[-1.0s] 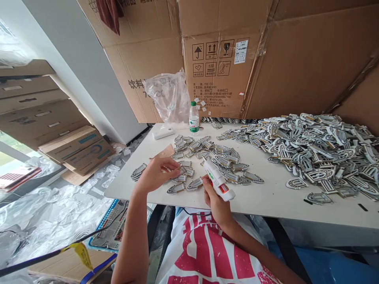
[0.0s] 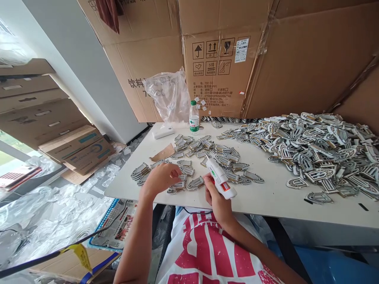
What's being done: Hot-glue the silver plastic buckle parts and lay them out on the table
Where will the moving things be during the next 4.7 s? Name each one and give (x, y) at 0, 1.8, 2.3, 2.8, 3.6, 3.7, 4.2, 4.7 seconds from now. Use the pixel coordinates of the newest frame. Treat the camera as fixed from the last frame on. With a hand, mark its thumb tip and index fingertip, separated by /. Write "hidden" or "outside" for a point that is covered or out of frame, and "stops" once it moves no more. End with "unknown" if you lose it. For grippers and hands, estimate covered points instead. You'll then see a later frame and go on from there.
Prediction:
white hot glue gun: (220, 179) (212, 184) hidden hidden (213, 181) (213, 182) (214, 185) (210, 186)
silver plastic buckle: hidden (176, 156) (185, 162) (188, 160) (187, 159) (186, 157) (174, 155) (184, 157)
left hand: (179, 179)/(180, 179) (185, 155)/(181, 154) (191, 162)/(187, 161) (190, 162)/(189, 162) (188, 159)/(188, 159) (186, 157)/(185, 157) (183, 156)/(179, 148) (190, 160)/(186, 155)
right hand: (205, 176)/(206, 182) (198, 180)/(196, 192) unknown

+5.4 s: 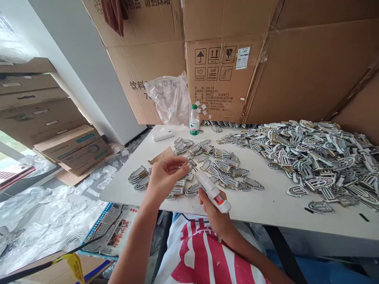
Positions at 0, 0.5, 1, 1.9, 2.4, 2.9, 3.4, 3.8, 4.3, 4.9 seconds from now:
silver plastic buckle: (187, 163) (186, 163) (175, 160) (136, 178) (139, 177) (141, 181) (141, 181) hidden hidden hidden
silver plastic buckle: hidden hidden hidden hidden hidden hidden hidden (183, 147) (178, 156) (187, 164)
left hand: (191, 166)/(188, 162) (190, 166)/(189, 161) (184, 162)/(184, 159) (145, 169)/(144, 169) (146, 178)/(147, 177) (154, 163)/(154, 166) (184, 146)/(184, 142) (185, 149)/(184, 146) (180, 161)/(180, 156) (192, 168)/(186, 166)

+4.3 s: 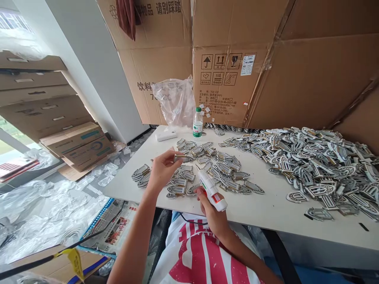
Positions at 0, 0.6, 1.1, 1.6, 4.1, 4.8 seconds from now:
silver plastic buckle: (182, 156) (191, 164) (192, 165) (192, 165) (188, 167) (186, 166)
left hand: (184, 161)/(184, 157) (196, 168)/(190, 166) (195, 171)/(191, 168) (191, 168)/(192, 168) (196, 170)/(190, 166) (189, 169)/(188, 166)
right hand: (199, 189)/(196, 197) (201, 188)/(199, 197) (203, 189)/(205, 201) (202, 187)/(198, 195) (201, 190)/(203, 204) (198, 188)/(195, 193)

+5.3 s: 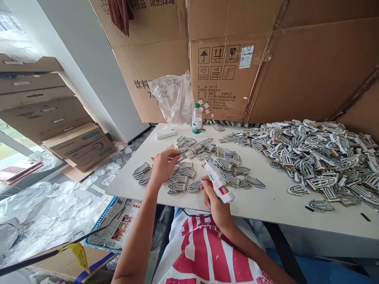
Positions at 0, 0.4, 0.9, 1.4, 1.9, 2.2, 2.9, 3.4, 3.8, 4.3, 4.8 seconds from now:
white hot glue gun: (219, 183) (219, 182) (220, 181) (219, 182) (214, 186) (215, 186) (217, 184) (214, 182) (214, 187) (212, 186) (212, 186)
silver plastic buckle: (177, 156) (186, 163) hidden hidden hidden hidden hidden hidden hidden hidden hidden
silver plastic buckle: hidden hidden (196, 146) (195, 145) (194, 161) (194, 161) (194, 159) (190, 159) (176, 159) (187, 160) (187, 161)
left hand: (179, 156)/(182, 154) (186, 161)/(191, 162) (196, 150)/(193, 145) (194, 149)/(193, 149) (198, 164)/(194, 165) (198, 165)/(196, 165) (194, 164)/(195, 165) (192, 161)/(192, 160) (186, 157)/(182, 155) (193, 164)/(190, 157) (194, 164)/(192, 157)
right hand: (205, 179)/(202, 183) (206, 178)/(202, 182) (207, 177)/(204, 182) (205, 178)/(203, 185) (200, 182)/(202, 194) (202, 181)/(202, 195) (203, 180)/(202, 193) (201, 182)/(199, 187) (200, 184)/(199, 184) (198, 185)/(200, 195) (198, 185)/(199, 197)

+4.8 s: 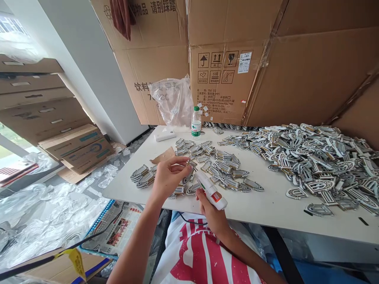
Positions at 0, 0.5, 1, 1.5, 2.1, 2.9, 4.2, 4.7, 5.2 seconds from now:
silver plastic buckle: (187, 164) (187, 164) (188, 163) (189, 164) (166, 157) (168, 172) hidden hidden hidden
left hand: (193, 167)/(191, 160) (195, 167)/(191, 161) (194, 168)/(191, 161) (193, 167)/(193, 162) (171, 157)/(171, 153) (167, 171)/(171, 169) (220, 199)/(231, 185) (222, 191)/(227, 190) (220, 188)/(221, 189)
right hand: (197, 188)/(198, 200) (199, 188)/(202, 201) (199, 186)/(201, 201) (200, 184)/(202, 197) (198, 186)/(197, 192) (200, 184)/(200, 191) unknown

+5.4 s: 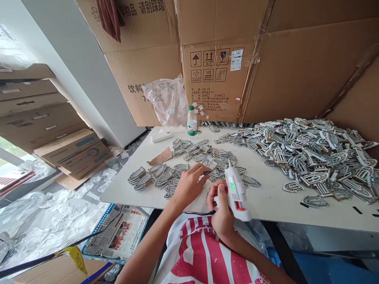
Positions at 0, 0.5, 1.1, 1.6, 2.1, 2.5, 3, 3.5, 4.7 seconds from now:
white hot glue gun: (236, 192) (235, 186) (226, 185) (213, 190) (212, 189) (213, 191) (213, 187) (211, 185) (210, 191)
silver plastic buckle: (210, 167) (207, 183) (195, 173) (186, 165) (188, 166) (188, 167) (189, 166) (184, 164) (184, 160)
left hand: (208, 175)/(212, 173) (202, 191)/(208, 190) (200, 176)/(198, 176) (191, 167)/(189, 163) (192, 169)/(191, 163) (193, 169)/(191, 166) (192, 170)/(192, 166) (187, 166)/(192, 164) (187, 164)/(183, 158)
right hand: (220, 183)/(213, 196) (221, 179)/(215, 181) (210, 181)/(205, 190) (198, 187)/(196, 199) (196, 188)/(196, 200) (196, 189)/(199, 203) (197, 187)/(198, 201) (195, 187)/(192, 188) (193, 190)/(190, 197)

